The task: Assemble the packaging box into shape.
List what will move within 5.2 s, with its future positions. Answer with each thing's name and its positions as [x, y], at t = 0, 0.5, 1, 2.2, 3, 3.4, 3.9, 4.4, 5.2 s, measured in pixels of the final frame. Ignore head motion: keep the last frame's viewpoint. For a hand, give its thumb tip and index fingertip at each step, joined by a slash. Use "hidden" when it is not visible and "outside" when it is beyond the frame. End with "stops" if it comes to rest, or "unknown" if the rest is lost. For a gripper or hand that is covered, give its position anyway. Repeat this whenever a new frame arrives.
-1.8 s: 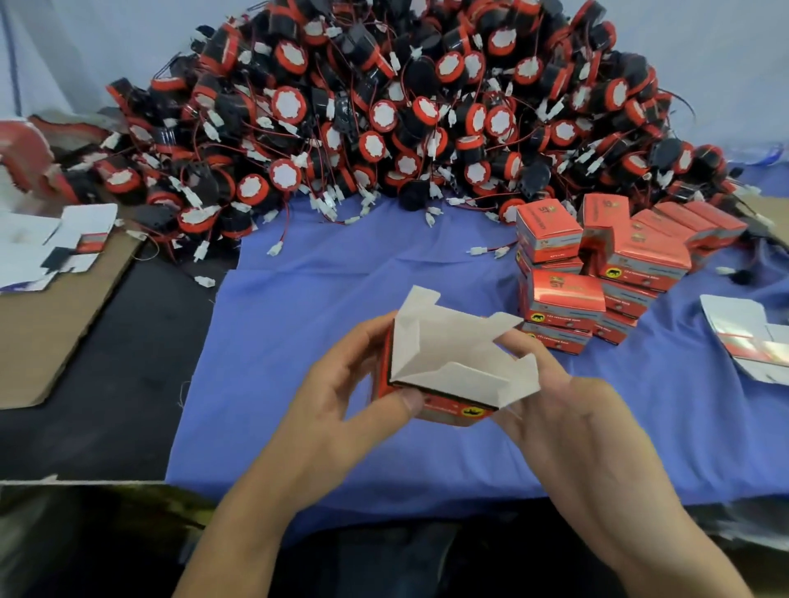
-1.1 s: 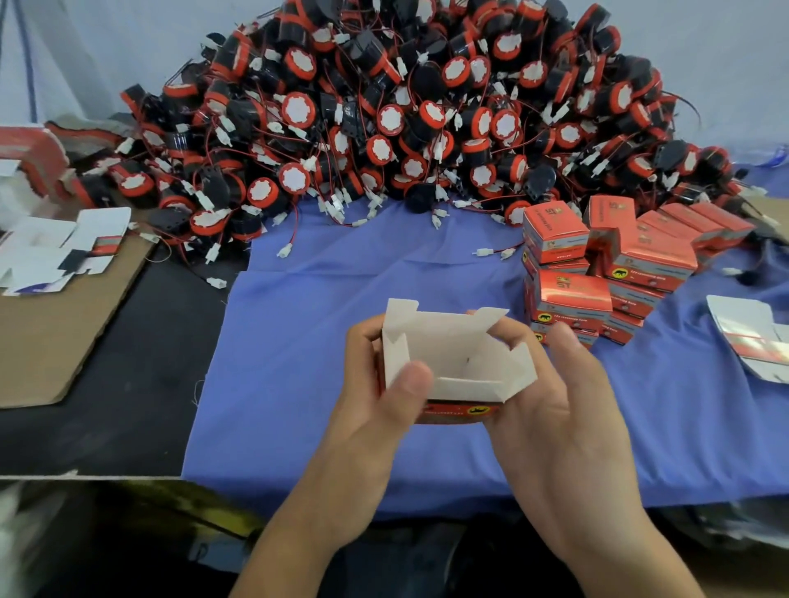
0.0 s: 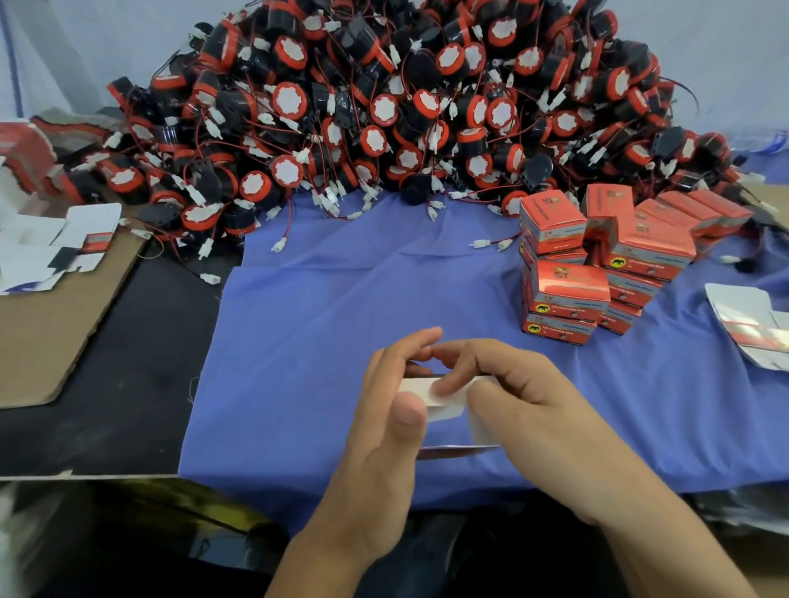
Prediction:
red packaging box: [446, 417] [444, 421] [424, 404] [427, 425] [429, 437] [432, 420] [443, 412] [458, 408] [439, 395]
left hand: [414, 391]/[445, 338] [406, 417]/[440, 334] [409, 333]/[430, 331] [414, 394]/[444, 358] [441, 374]/[450, 355] [428, 343]/[445, 347] [427, 432]/[475, 351] [434, 427]/[496, 349] [418, 419]/[378, 321]
right hand: [472, 391]/[436, 396] [440, 395]/[419, 379] [462, 374]/[433, 334] [491, 392]/[441, 354] [469, 423]/[473, 423] [451, 458]/[455, 424] [449, 438]/[466, 379] [439, 432]/[467, 350] [428, 419]/[446, 342]

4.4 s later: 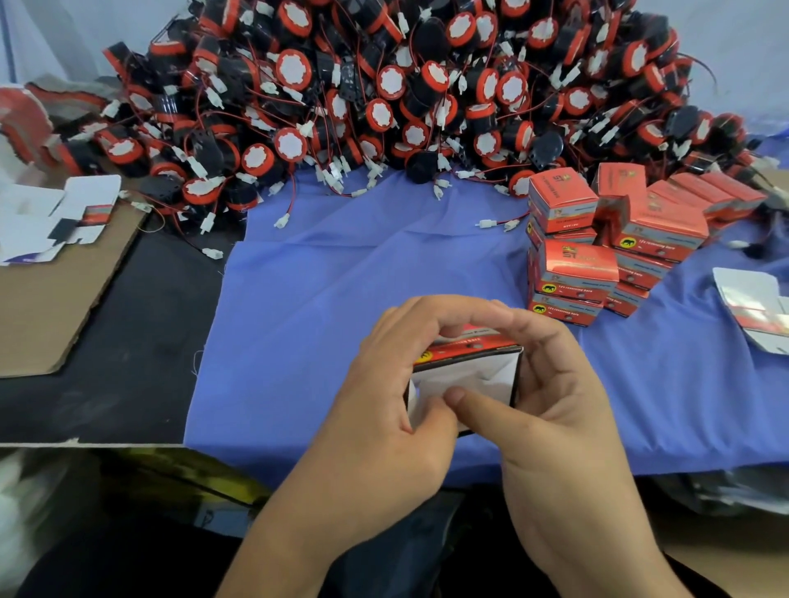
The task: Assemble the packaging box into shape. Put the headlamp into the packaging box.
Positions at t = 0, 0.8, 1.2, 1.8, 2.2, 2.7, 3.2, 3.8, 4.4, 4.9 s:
red packaging box: [466, 380] [446, 369] [438, 362] [448, 370] [447, 374] [426, 352] [427, 332] [414, 344] [412, 344] [411, 357]
left hand: [441, 398]/[509, 318] [426, 390]/[384, 296] [432, 370]/[392, 289] [431, 368]/[398, 295] [414, 348]/[388, 291] [461, 380]/[354, 278] [468, 393]/[444, 261] [379, 330]/[391, 311] [380, 340]/[388, 291] [390, 358]/[391, 310]
right hand: [446, 405]/[476, 324] [436, 390]/[455, 315] [442, 388]/[445, 338] [444, 391]/[454, 338] [448, 396]/[452, 327] [439, 372]/[467, 318] [446, 373]/[442, 302] [458, 317]/[440, 294] [464, 337]/[438, 296] [459, 337]/[435, 307]

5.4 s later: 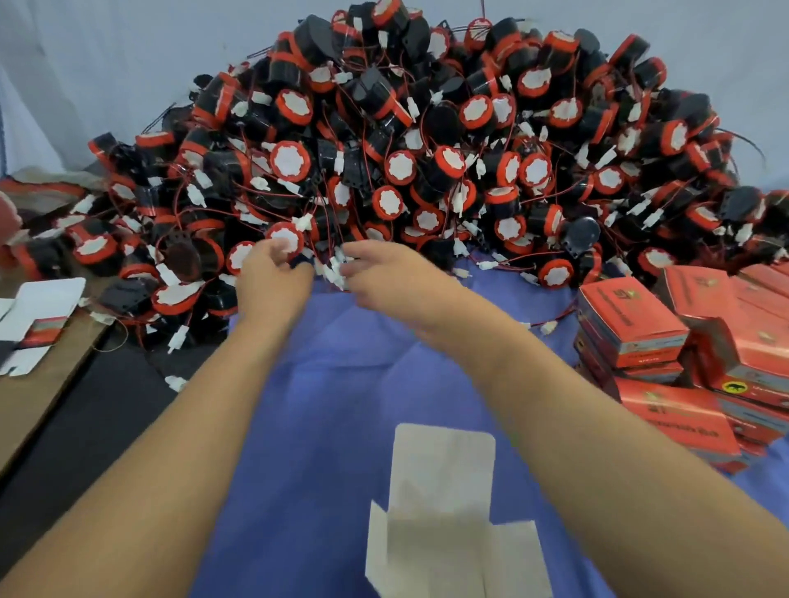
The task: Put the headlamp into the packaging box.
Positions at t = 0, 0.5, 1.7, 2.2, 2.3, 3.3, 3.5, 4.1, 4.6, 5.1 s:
red packaging box: [444, 543] [444, 543] [444, 543] [447, 533] [451, 534] [443, 514] [440, 504] [433, 513] [458, 545] [456, 543]
red and black headlamp: [285, 238] [289, 244] outside outside outside hidden hidden hidden outside outside
left hand: [306, 266]/[289, 239] [304, 257]/[274, 236] [469, 582]/[478, 485] [430, 586]/[495, 536] outside/[494, 545] outside outside [391, 574]/[392, 572] [422, 579]/[443, 542] [437, 562]/[397, 483]
right hand: [362, 289]/[345, 264] [308, 264]/[289, 253] [571, 424]/[557, 432] [504, 504]/[513, 526] [498, 508]/[503, 531] [428, 509]/[411, 499] [434, 537]/[408, 538] [429, 573]/[400, 539] [584, 522]/[573, 497] [482, 549]/[498, 476]

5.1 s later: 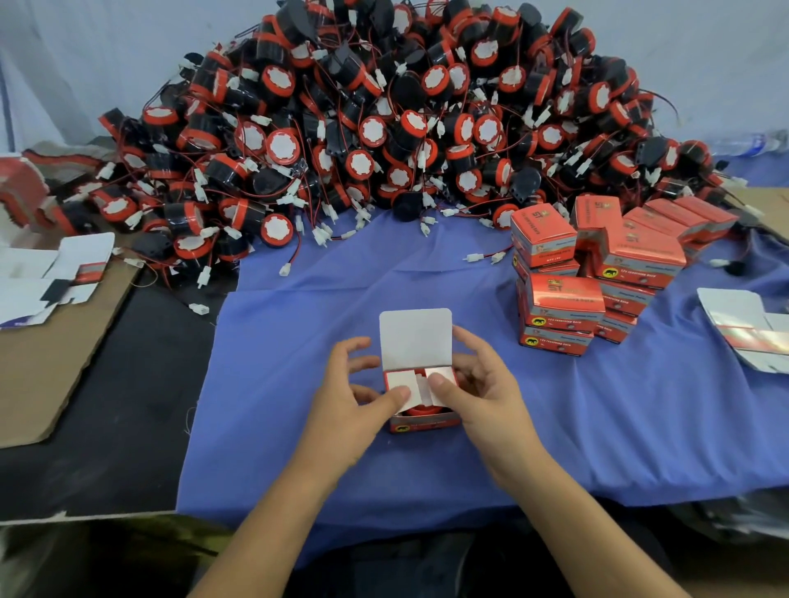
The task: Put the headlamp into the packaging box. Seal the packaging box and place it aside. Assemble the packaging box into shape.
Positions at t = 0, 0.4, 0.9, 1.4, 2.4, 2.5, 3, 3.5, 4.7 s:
red packaging box: [422, 397] [426, 398] [426, 398] [423, 399] [570, 269] stops
red packaging box: [750, 334] [750, 334] [750, 334] [750, 334] [750, 334] [750, 334] [782, 335] [779, 333] [458, 390]
left hand: [403, 385]/[375, 340] [395, 400]/[415, 371] [410, 417]/[411, 374] [405, 416]/[413, 388] [539, 281]/[537, 251] [546, 281]/[541, 243] [729, 357]/[742, 346] [736, 330]/[724, 317] [421, 444]/[416, 360]
right hand: [433, 376]/[443, 332] [435, 423]/[435, 379] [441, 409]/[432, 380] [448, 411]/[432, 382] [592, 310]/[609, 269] [598, 315]/[625, 269] [743, 366]/[762, 350] [748, 353]/[750, 340] [483, 451]/[481, 363]

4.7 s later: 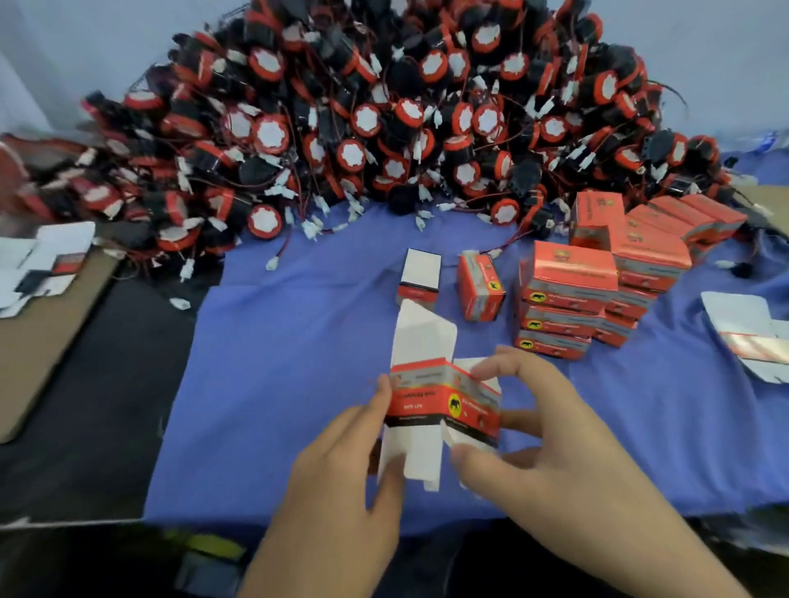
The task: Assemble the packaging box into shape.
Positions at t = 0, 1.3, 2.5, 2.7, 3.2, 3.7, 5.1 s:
red packaging box: [441, 401] [388, 378] [395, 407] [392, 402] [383, 390] [383, 383] [393, 387]
left hand: [402, 456]/[397, 367] [353, 390]/[357, 319] [357, 388]/[367, 343] [362, 393]/[372, 352] [356, 391]/[359, 352] [358, 383]/[363, 346] [372, 387]/[366, 331]
right hand: [464, 472]/[467, 373] [429, 336]/[411, 355] [413, 383]/[372, 369] [442, 363]/[398, 333] [421, 377]/[411, 343] [430, 379]/[418, 380] [394, 399]/[431, 331]

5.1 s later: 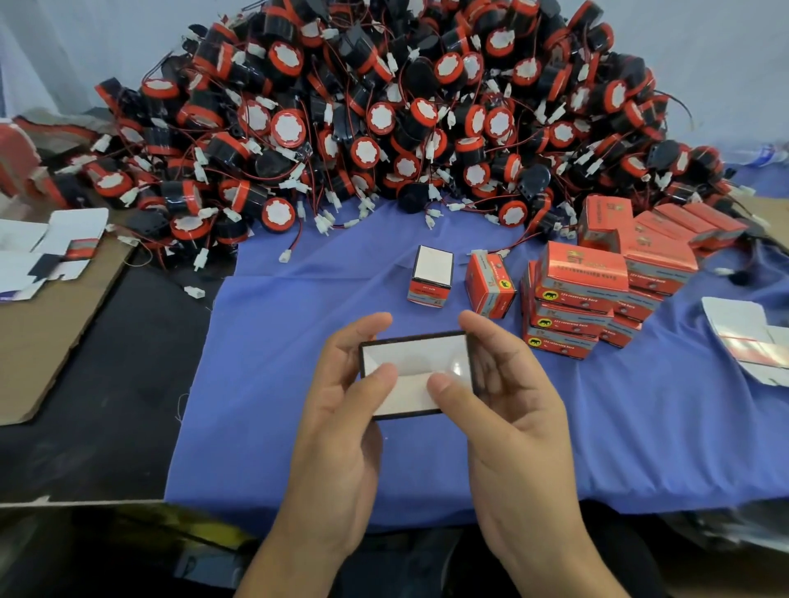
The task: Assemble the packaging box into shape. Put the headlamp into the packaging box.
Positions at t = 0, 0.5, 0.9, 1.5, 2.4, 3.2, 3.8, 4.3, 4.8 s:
red packaging box: [417, 375] [426, 355] [423, 370] [398, 388] [397, 392] [397, 392] [397, 392] [397, 392] [391, 387]
red and black headlamp: [277, 213] [277, 213] [277, 213] [277, 213] [275, 202] [317, 191] [381, 320] [376, 363] [394, 403]
left hand: [403, 373]/[396, 320] [378, 356]/[396, 343] [447, 423]/[418, 358] [400, 426]/[385, 371] [286, 224]/[290, 230] [359, 219]/[322, 187] [395, 346]/[399, 296] [381, 379]/[394, 333] [393, 382]/[382, 390]
right hand: [423, 385]/[458, 322] [399, 409]/[458, 322] [418, 427]/[417, 423] [421, 395]/[444, 351] [302, 221]/[289, 215] [354, 236]/[342, 190] [445, 281]/[446, 282] [423, 335]/[421, 341] [420, 335]/[426, 359]

